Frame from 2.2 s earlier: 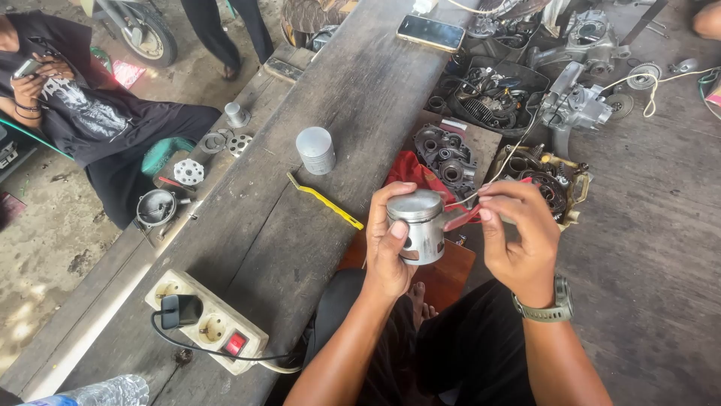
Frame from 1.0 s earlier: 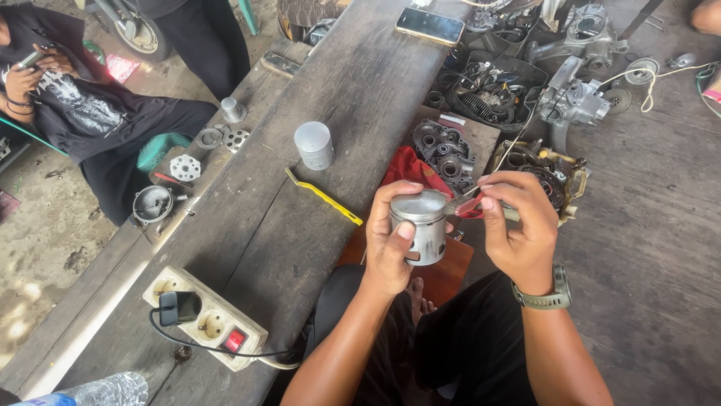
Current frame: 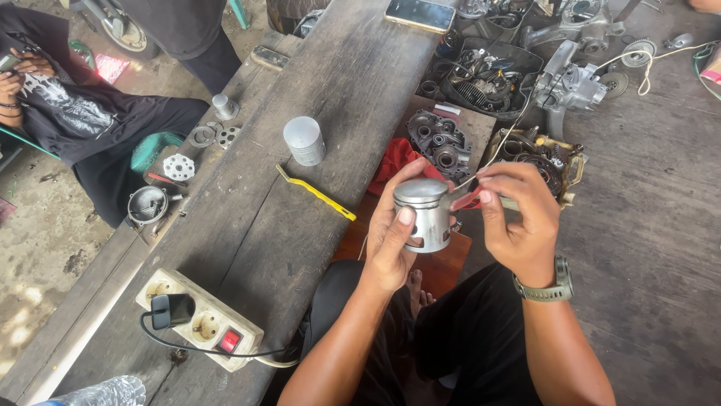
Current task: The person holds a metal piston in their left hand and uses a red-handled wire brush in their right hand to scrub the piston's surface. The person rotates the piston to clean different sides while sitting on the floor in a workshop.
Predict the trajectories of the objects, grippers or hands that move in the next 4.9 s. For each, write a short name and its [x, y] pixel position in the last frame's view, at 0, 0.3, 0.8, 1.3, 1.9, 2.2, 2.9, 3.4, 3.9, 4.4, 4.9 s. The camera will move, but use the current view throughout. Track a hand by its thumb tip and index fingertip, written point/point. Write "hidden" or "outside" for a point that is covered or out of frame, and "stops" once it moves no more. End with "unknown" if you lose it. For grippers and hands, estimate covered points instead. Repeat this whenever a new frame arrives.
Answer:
red-handled wire brush: [473, 197] [469, 197] [467, 201] [463, 208] [463, 207] [465, 196] [464, 193] [464, 198] [459, 204] stops
left hand: [410, 217]/[422, 163] [402, 213]/[418, 160] [401, 216]/[418, 164] [397, 211]/[414, 161] [402, 215]/[421, 164] [408, 205]/[426, 159] [397, 208]/[418, 164] [400, 209]/[421, 165] [399, 214]/[419, 164] stops
right hand: [489, 184]/[481, 182] [486, 185]/[478, 183] [482, 188]/[472, 186] [478, 193]/[470, 191] [478, 193]/[470, 191] [479, 189]/[474, 187] [474, 190]/[471, 185] [476, 192]/[471, 188] [471, 192]/[462, 187] [477, 185]/[468, 182] [472, 189]/[465, 186]

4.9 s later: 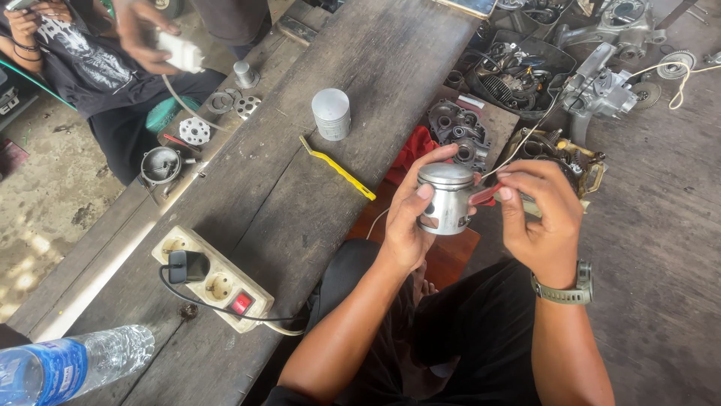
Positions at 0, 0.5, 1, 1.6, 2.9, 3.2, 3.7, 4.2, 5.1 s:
shiny metal piston: [445, 198] [447, 201] [455, 202] [478, 214] [480, 217] [485, 218] [490, 220] [487, 217] [484, 215]
red-handled wire brush: [492, 192] [493, 199] [508, 192] [533, 204] [528, 210] stops
left hand: [428, 197]/[454, 148] [428, 195]/[455, 148] [438, 195]/[464, 149] [466, 207]/[488, 163] [468, 209]/[493, 171] [473, 208]/[496, 171] [481, 213]/[499, 174] [477, 211]/[498, 170] [471, 208]/[493, 168]
right hand: [506, 179]/[499, 175] [510, 187]/[498, 181] [531, 181]/[519, 178] [558, 192]/[545, 190] [551, 197]/[537, 194] [551, 197]/[538, 193] [551, 200]/[538, 194] [552, 200]/[540, 193] [544, 201]/[530, 197]

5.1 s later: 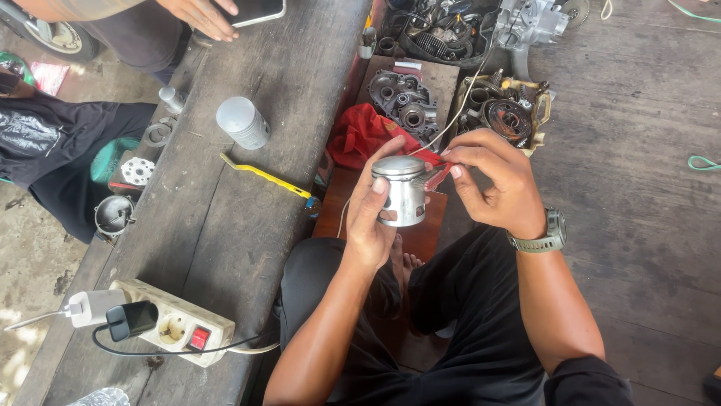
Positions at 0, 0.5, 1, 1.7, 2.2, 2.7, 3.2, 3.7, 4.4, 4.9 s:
left hand: [381, 188]/[400, 140] [380, 185]/[398, 138] [380, 187]/[399, 139] [377, 184]/[395, 137] [375, 186]/[395, 137] [376, 195]/[392, 140] [376, 193]/[383, 140] [378, 202]/[386, 147] [379, 200]/[389, 145] [377, 194]/[386, 140]

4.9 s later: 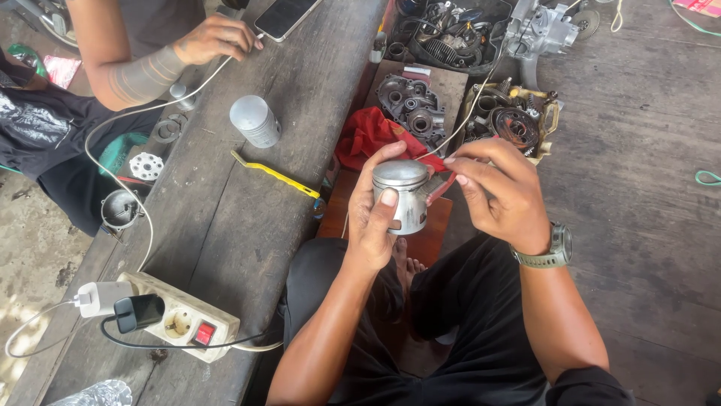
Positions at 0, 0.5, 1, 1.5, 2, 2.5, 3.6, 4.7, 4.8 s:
shiny metal piston: [401, 196] [400, 196] [399, 195] [399, 195] [398, 194] [398, 193] [388, 195] [368, 186] [371, 186]
red-handled wire brush: [448, 183] [449, 178] [447, 179] [443, 186] [447, 179] [449, 176] [430, 187] [407, 162] [406, 165]
left hand: [390, 195]/[400, 143] [392, 198]/[400, 146] [389, 197]/[399, 144] [385, 192]/[395, 142] [387, 195]/[398, 143] [388, 196]/[399, 143] [368, 192]/[382, 137] [347, 186]/[362, 134] [350, 184]/[364, 133]
right hand: [461, 169]/[447, 166] [465, 164]/[449, 161] [463, 165]/[446, 163] [458, 171]/[442, 169] [462, 166]/[445, 162] [464, 162]/[448, 159] [451, 171]/[428, 166] [425, 145]/[410, 147] [425, 148]/[410, 150]

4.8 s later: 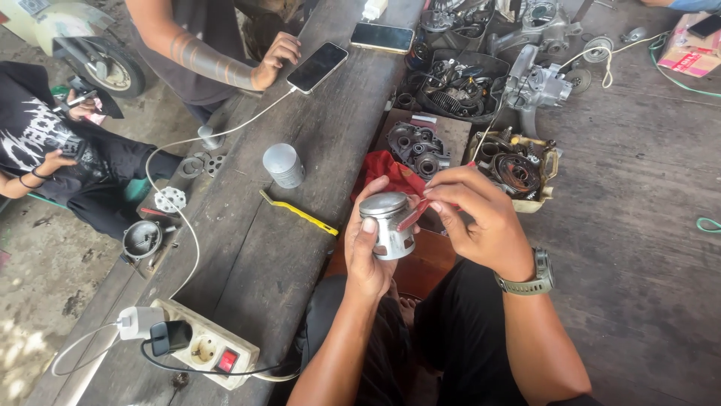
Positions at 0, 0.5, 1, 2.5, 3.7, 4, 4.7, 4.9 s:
shiny metal piston: [388, 226] [405, 224] [398, 224] [388, 221] [423, 190] [498, 152] [473, 181] [452, 199]
red-handled wire brush: [419, 209] [433, 211] [427, 206] [420, 210] [450, 187] [535, 163] [516, 182] [488, 198]
left hand: [370, 224]/[382, 180] [388, 217]/[401, 178] [378, 220]/[393, 178] [363, 216]/[386, 177] [395, 175]/[418, 145] [485, 130]/[513, 109] [461, 163]/[490, 141] [435, 183]/[463, 159]
right hand: [435, 196]/[422, 197] [450, 196]/[439, 199] [445, 193]/[433, 195] [434, 197]/[421, 196] [461, 180]/[452, 175] [545, 150]/[542, 150] [527, 174]/[523, 170] [500, 189]/[492, 183]

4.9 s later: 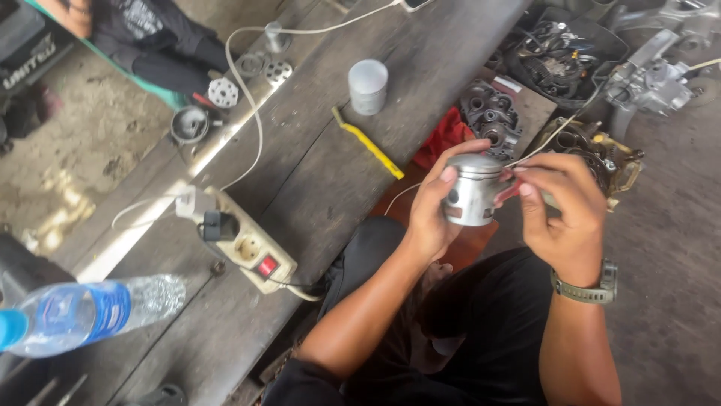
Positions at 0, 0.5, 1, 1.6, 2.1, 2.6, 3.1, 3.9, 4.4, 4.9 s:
shiny metal piston: [472, 189] [429, 215] [410, 225] [403, 229] [403, 229] [407, 229] [391, 234] [403, 232] stops
red-handled wire brush: [514, 189] [478, 193] [454, 206] [449, 206] [454, 202] [455, 199] [468, 195] [452, 206] stops
left hand: [454, 172]/[487, 145] [402, 214]/[432, 165] [389, 227]/[409, 174] [384, 232]/[402, 187] [385, 232]/[403, 183] [374, 226]/[404, 177] [353, 222]/[398, 175] [369, 225]/[408, 177] [387, 231]/[413, 177] [388, 234]/[405, 177]
right hand: [528, 181]/[519, 173] [494, 183]/[477, 179] [468, 195]/[454, 193] [465, 194]/[450, 192] [472, 191]/[455, 186] [473, 187]/[458, 182] [482, 186]/[474, 175] [470, 193]/[460, 187] [467, 201]/[453, 195] [467, 198]/[452, 194]

